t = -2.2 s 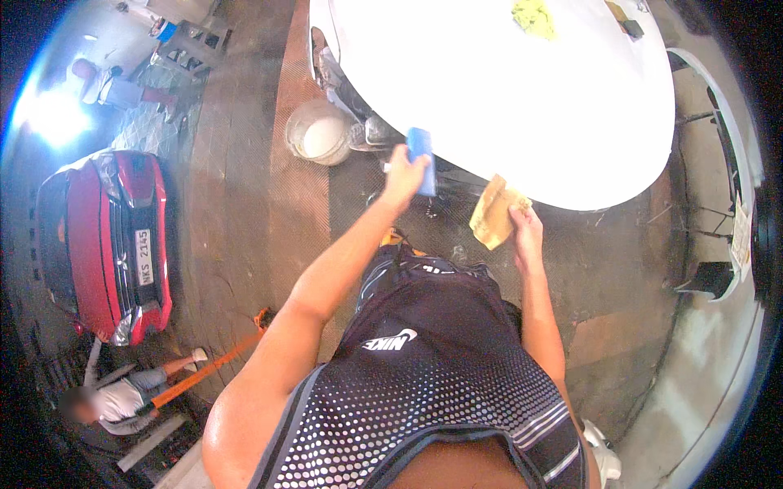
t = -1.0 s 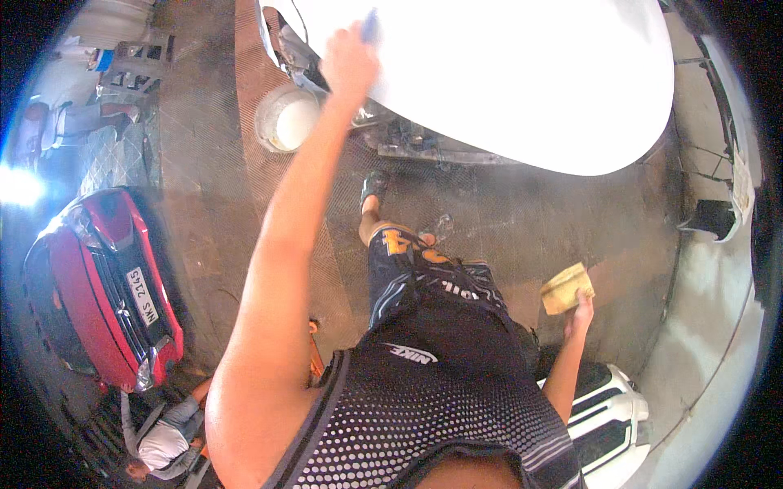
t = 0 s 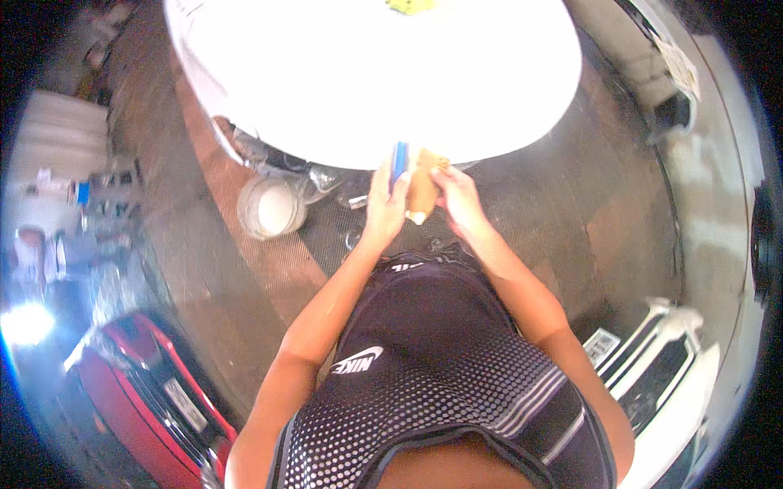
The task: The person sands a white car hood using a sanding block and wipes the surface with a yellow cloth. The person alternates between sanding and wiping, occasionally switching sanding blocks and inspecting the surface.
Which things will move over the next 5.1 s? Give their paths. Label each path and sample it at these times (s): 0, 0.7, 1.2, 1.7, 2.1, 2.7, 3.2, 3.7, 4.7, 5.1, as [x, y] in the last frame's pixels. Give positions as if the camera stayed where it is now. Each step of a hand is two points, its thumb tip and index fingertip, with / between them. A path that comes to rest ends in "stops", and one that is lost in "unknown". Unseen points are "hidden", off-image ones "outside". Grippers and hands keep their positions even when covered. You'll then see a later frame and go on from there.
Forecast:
blue sanding block: [399, 169] [353, 157] [337, 158] [341, 146] [347, 134] [250, 268] [235, 235] [273, 216] [251, 211] [215, 177]
tan-backed sandpaper sheet: [423, 186] [372, 162] [356, 159] [347, 161] [347, 125] [250, 268] [235, 235] [274, 214] [237, 191] [215, 177]
yellow cloth: [411, 5] [411, 5] [411, 5] [411, 5] [411, 5] outside [256, 162] [286, 210] [233, 216] [218, 113]
left hand: [409, 179]/[395, 153] [365, 181]/[354, 140] [346, 186]/[336, 148] [324, 170]/[319, 137] [340, 158]/[323, 122] [245, 260]/[233, 257] [225, 233]/[236, 230] [276, 214]/[272, 215] [244, 219]/[253, 216] [202, 170]/[218, 167]
right hand: [435, 171]/[427, 165] [372, 158]/[359, 157] [347, 168]/[349, 157] [347, 144]/[347, 134] [352, 140]/[349, 142] [391, 7]/outside [258, 169]/[264, 148] [292, 215]/[290, 204] [227, 229]/[238, 206] [212, 124]/[230, 98]

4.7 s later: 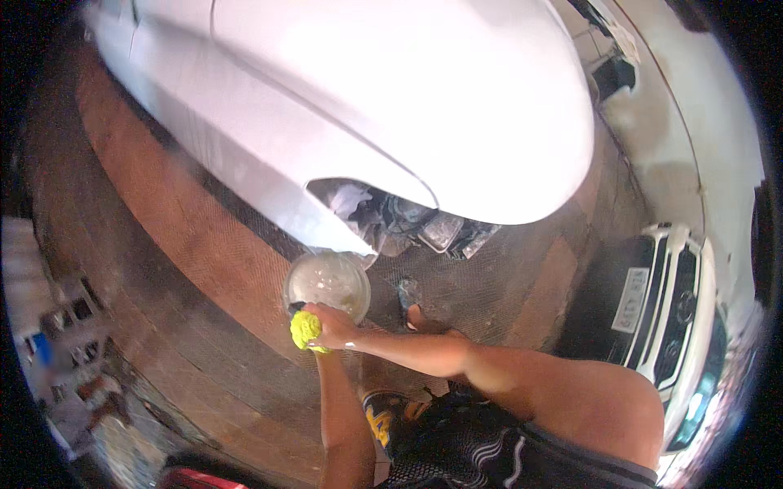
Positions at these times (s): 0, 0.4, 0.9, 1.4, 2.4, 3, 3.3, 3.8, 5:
blue sanding block: [297, 309] [297, 290] [456, 136] [538, 147] [517, 67] [553, 138] [577, 130] [573, 118] [561, 92]
tan-backed sandpaper sheet: [302, 295] [297, 290] [456, 136] [546, 148] [589, 195] [583, 174] [581, 136] [581, 137] [599, 174]
yellow cloth: [307, 330] [354, 169] outside [473, 3] stops
left hand: [295, 324]/[302, 315] [270, 287]/[293, 273] [463, 125]/[440, 117] [541, 164]/[532, 127] [517, 76]/[514, 65] [562, 137]/[544, 131] [582, 145]/[575, 118] [577, 121]/[561, 107] [553, 91]/[552, 82]
right hand: [303, 350]/[298, 313] [334, 196]/[347, 139] [453, 13]/outside [549, 143]/[534, 143] [596, 191]/[588, 189] [592, 172]/[582, 168] [584, 131]/[573, 127] [589, 132]/[577, 128] [609, 174]/[601, 174]

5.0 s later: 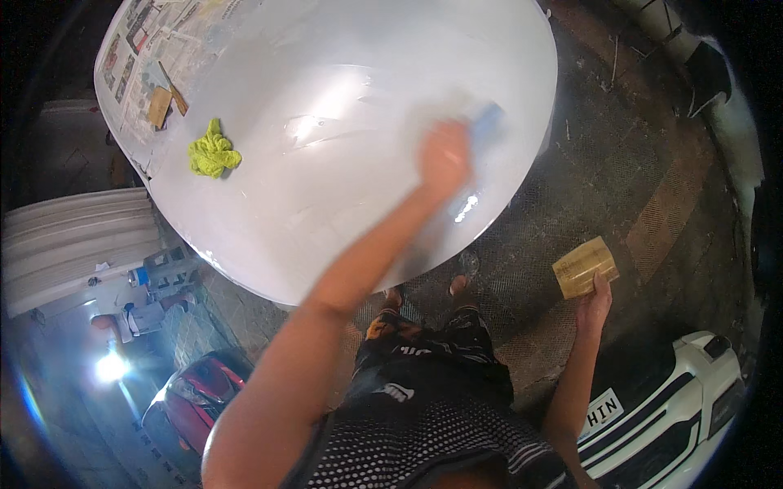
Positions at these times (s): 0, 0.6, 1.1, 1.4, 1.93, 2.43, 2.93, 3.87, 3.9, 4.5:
blue sanding block: [481, 132] [485, 119] [425, 224] [355, 273] [316, 334] [339, 279] [298, 223] [275, 167] [271, 172] [270, 162]
tan-backed sandpaper sheet: [585, 268] [566, 274] [451, 241] [378, 280] [304, 323] [337, 272] [289, 212] hidden hidden hidden
yellow cloth: [213, 152] [213, 152] [213, 152] [213, 152] [213, 152] [213, 152] [242, 122] [209, 140] stops
left hand: [453, 137]/[452, 121] [462, 134]/[463, 117] [430, 245]/[417, 212] [364, 293]/[345, 265] [298, 332]/[297, 291] [329, 292]/[323, 268] [256, 128]/[246, 107] [211, 147]/[200, 124] stops
right hand: [600, 275]/[597, 266] [580, 276]/[576, 269] [458, 233]/[448, 223] [373, 276]/[367, 270] [315, 339]/[318, 325] [319, 274]/[336, 266] [290, 229]/[304, 209] [292, 120]/[307, 109] [289, 122]/[306, 111] [267, 166]/[264, 154]

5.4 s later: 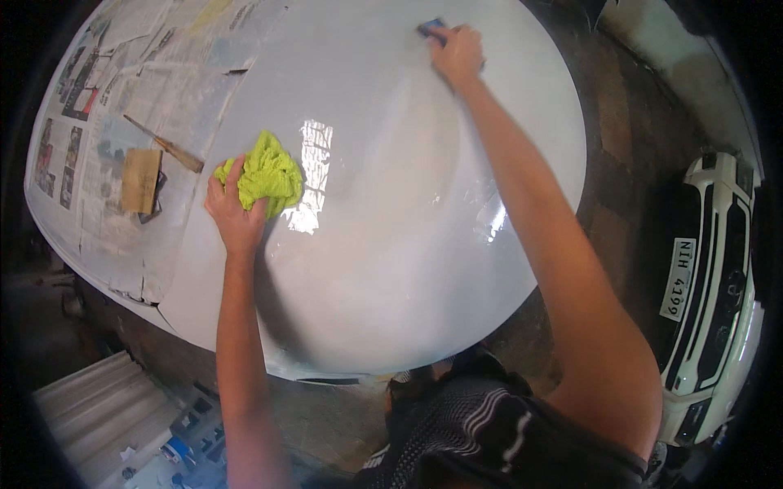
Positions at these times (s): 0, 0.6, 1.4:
blue sanding block: [443, 37] [379, 151] [500, 65]
yellow cloth: [266, 177] [254, 190] [262, 177]
right hand: [417, 50]/[417, 42] [382, 162]/[370, 147] [477, 72]/[488, 69]

